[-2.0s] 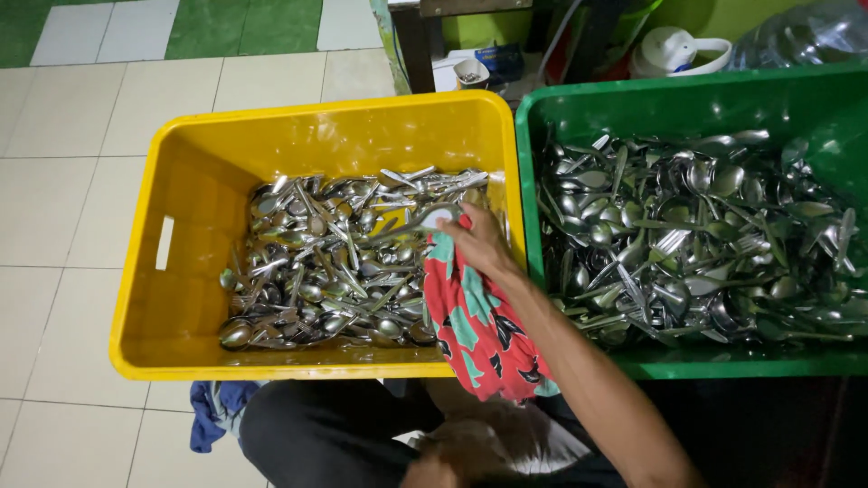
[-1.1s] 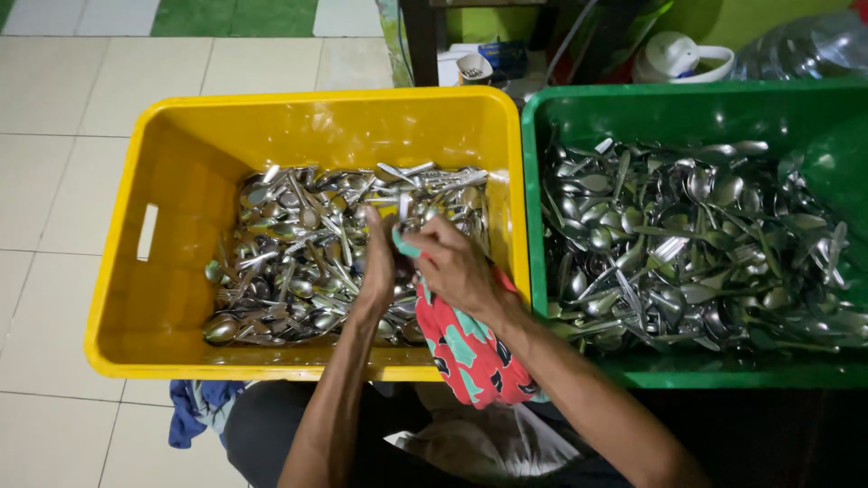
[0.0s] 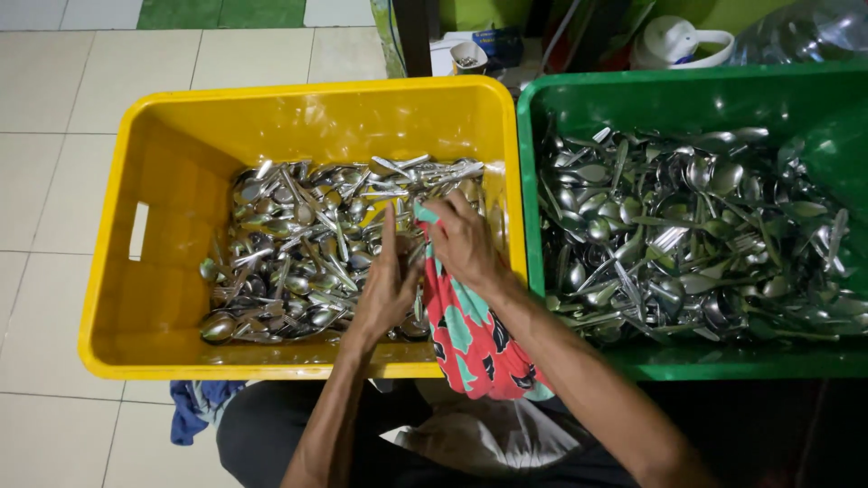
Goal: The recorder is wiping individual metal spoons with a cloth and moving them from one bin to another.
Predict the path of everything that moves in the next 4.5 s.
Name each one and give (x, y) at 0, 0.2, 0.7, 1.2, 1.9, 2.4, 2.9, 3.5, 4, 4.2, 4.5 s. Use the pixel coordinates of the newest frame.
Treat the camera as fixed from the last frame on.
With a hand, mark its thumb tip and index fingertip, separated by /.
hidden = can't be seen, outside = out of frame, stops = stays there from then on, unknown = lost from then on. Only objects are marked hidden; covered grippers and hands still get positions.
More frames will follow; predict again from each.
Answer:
red floral cloth: (472, 325) (473, 318) (471, 322) (469, 335) (471, 331) (470, 333) (478, 319) (475, 339) (475, 349) (475, 339) (473, 326)
metal spoon: (411, 244) (410, 241) (400, 247) (385, 229) (393, 245) (386, 232) (379, 241) (370, 252) (392, 249) (403, 255) (422, 266)
left hand: (417, 262)/(387, 202) (420, 262)/(399, 222) (404, 258)/(390, 240) (380, 241)/(366, 213) (387, 237)/(382, 216) (357, 211)/(380, 212) (441, 250)/(430, 245) (343, 219)/(334, 187) (369, 223)/(404, 213) (381, 221)/(423, 216) (390, 224)/(417, 211)
right hand: (430, 223)/(422, 208) (440, 217)/(437, 199) (436, 227)/(441, 217) (416, 242)/(413, 238) (408, 250)/(415, 243) (419, 244)/(413, 231) (443, 213)/(438, 207) (421, 252)/(412, 263) (408, 272)/(397, 265) (408, 258)/(400, 245) (438, 216)/(436, 204)

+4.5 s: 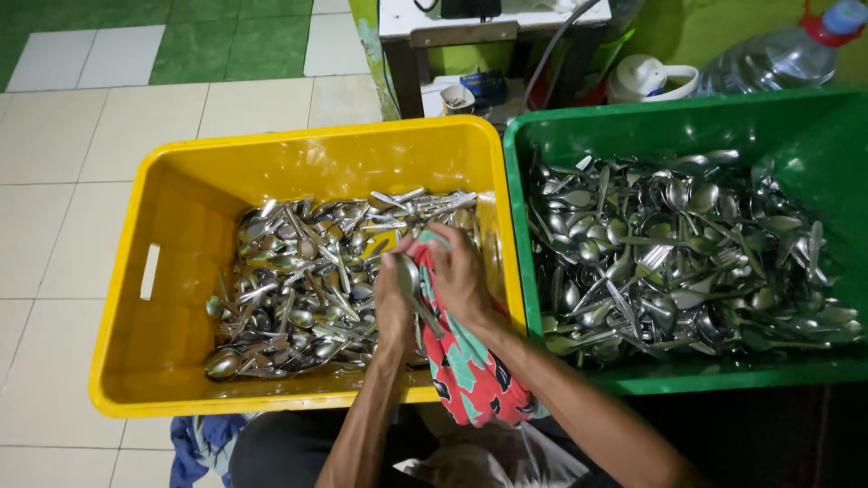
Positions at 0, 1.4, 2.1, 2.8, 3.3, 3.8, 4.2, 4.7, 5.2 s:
red floral cloth: (469, 352) (462, 377) (468, 392) (471, 374) (470, 370) (478, 375) (467, 361) (452, 386) (463, 373)
metal spoon: (418, 294) hidden (368, 281) (428, 320) (421, 302) (415, 285) (410, 273) (379, 294) (383, 277)
left hand: (386, 255)/(411, 242) (347, 251)/(389, 236) (338, 259)/(362, 245) (400, 257)/(409, 228) (419, 257)/(395, 230) (439, 273)/(419, 232) (392, 263)/(402, 235) (343, 239)/(369, 225) (356, 244)/(386, 237)
right hand: (432, 246)/(430, 235) (399, 305)/(376, 282) (395, 326)/(377, 309) (417, 282)/(414, 257) (430, 275)/(418, 262) (433, 260)/(430, 245) (439, 260)/(439, 249) (405, 325)/(404, 328) (398, 304)/(388, 303)

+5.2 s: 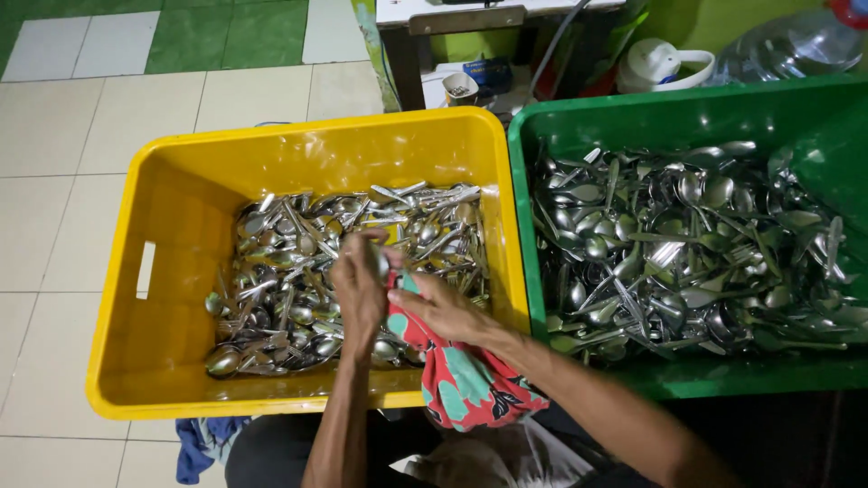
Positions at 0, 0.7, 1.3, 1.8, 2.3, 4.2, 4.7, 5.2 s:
red floral cloth: (464, 369) (467, 380) (455, 343) (462, 346) (474, 355) (512, 309) (515, 313) (510, 317)
metal spoon: (381, 271) (540, 276) (693, 281) stops
left hand: (352, 237)/(384, 230) (446, 226)/(432, 190) (398, 272)/(418, 280) (406, 282)/(418, 271) (407, 295)/(438, 273) (355, 258)/(337, 253) (356, 263)/(347, 263) (340, 272)/(337, 275)
right hand: (397, 298)/(387, 297) (412, 293)/(407, 299) (439, 241)/(425, 248) (457, 260)/(442, 260) (455, 340)/(457, 328) (452, 207)/(463, 210) (452, 211)/(461, 206) (461, 207)/(463, 202)

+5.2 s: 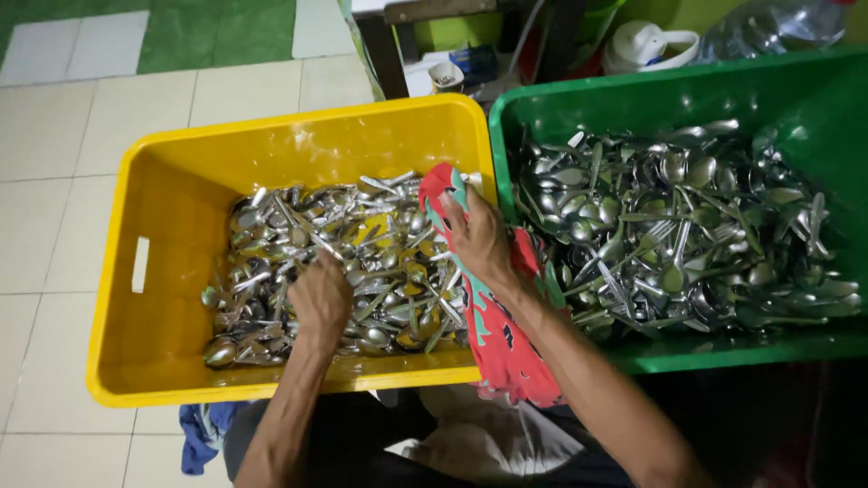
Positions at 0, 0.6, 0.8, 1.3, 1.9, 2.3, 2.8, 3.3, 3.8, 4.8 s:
red floral cloth: (496, 305) (483, 316) (472, 312) (474, 330) (499, 310) (501, 331) (492, 324) (494, 317) stops
metal spoon: hidden (366, 214) (373, 215) (357, 213) (358, 212) (401, 227) (402, 246) (399, 244) (402, 243) (404, 251)
left hand: (329, 266)/(327, 270) (360, 243)/(388, 253) (394, 250)/(394, 260) (385, 251)/(379, 263) (356, 248)/(371, 259) (384, 266)/(403, 277) (391, 272)/(407, 287) (388, 267)/(403, 286) (387, 268)/(399, 279) (389, 279)/(396, 281)
right hand: (444, 198)/(447, 192) (428, 229)/(450, 250) (427, 232)/(429, 230) (441, 267)/(428, 256) (448, 187)/(452, 164) (401, 241)/(394, 230) (425, 224)/(423, 212) (425, 227)/(421, 213) (427, 219)/(420, 211) (435, 216)/(430, 200)

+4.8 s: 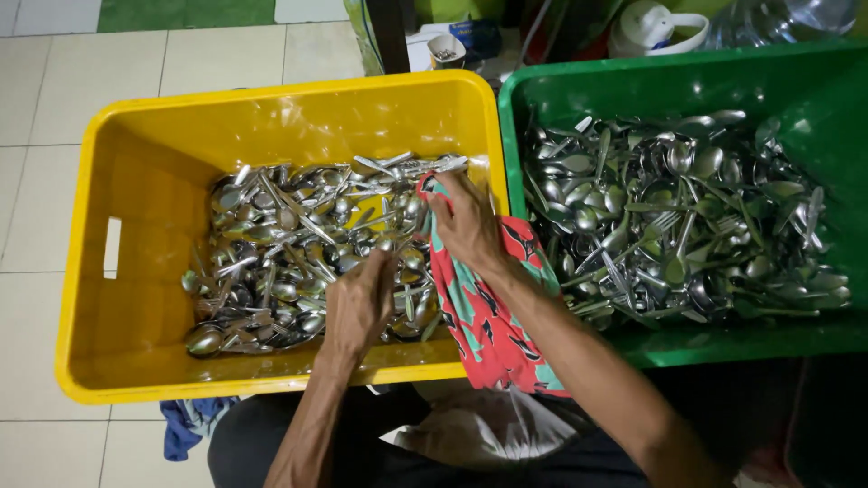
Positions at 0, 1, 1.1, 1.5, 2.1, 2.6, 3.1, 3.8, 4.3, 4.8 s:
red floral cloth: (494, 301) (496, 305) (495, 305) (496, 307) (498, 327) (497, 320) (494, 319) (481, 306) (481, 308) (492, 305)
metal spoon: (404, 237) (408, 218) (412, 219) (407, 227) (408, 203) (420, 218) (405, 218) (429, 200) (433, 187) (452, 170)
left hand: (387, 266)/(394, 268) (401, 259)/(417, 243) (403, 264)/(413, 242) (397, 268)/(409, 258) (391, 256)/(403, 255) (389, 255)/(402, 246) (385, 251)/(399, 263) (412, 253)/(430, 264) (426, 248)/(419, 256) (449, 270)/(444, 267)
right hand: (438, 202)/(433, 184) (436, 204)/(435, 187) (440, 199)/(438, 185) (435, 201)/(433, 188) (403, 249)/(393, 238) (418, 224)/(412, 217) (412, 226)/(407, 217) (449, 203)/(444, 199) (423, 217)/(425, 224) (428, 198)/(441, 201)

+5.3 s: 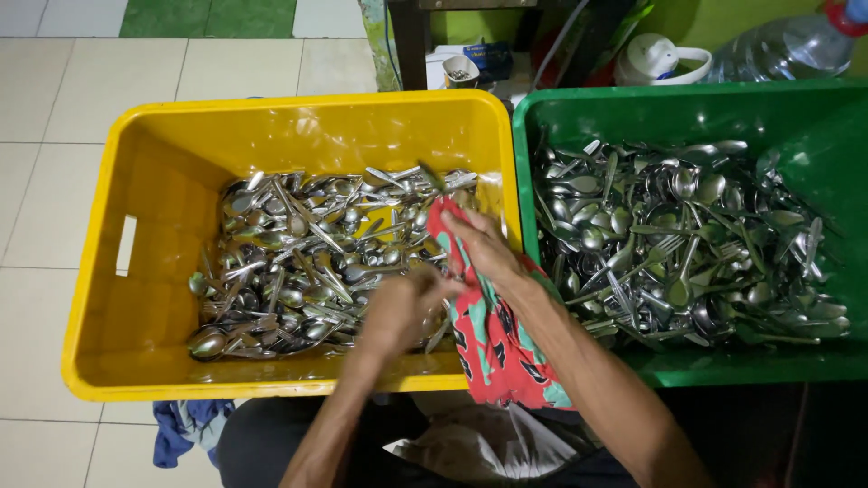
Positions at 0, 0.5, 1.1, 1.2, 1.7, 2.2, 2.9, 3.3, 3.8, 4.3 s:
red floral cloth: (494, 319) (493, 338) (504, 331) (505, 332) (475, 317) (484, 321) (543, 411) (605, 385) (457, 324) (439, 364)
metal spoon: (437, 192) (396, 257) (406, 225) (400, 250) (397, 221) (401, 223) (405, 238) (390, 242) (384, 249) (366, 257)
left hand: (462, 288)/(432, 294) (363, 270)/(383, 258) (388, 272)/(397, 282) (389, 276)/(399, 288) (380, 260)/(392, 266) (376, 259)/(387, 264) (357, 247)/(374, 261) (377, 241)/(368, 275) (388, 244)/(397, 274) (339, 232)/(361, 264)
right hand: (441, 211)/(441, 229) (411, 277)/(412, 272) (393, 246)/(379, 219) (409, 229)/(401, 202) (454, 216)/(443, 219) (452, 254)/(439, 218) (614, 394)/(550, 338) (643, 358)/(613, 312) (418, 281)/(418, 256) (414, 298)/(400, 301)

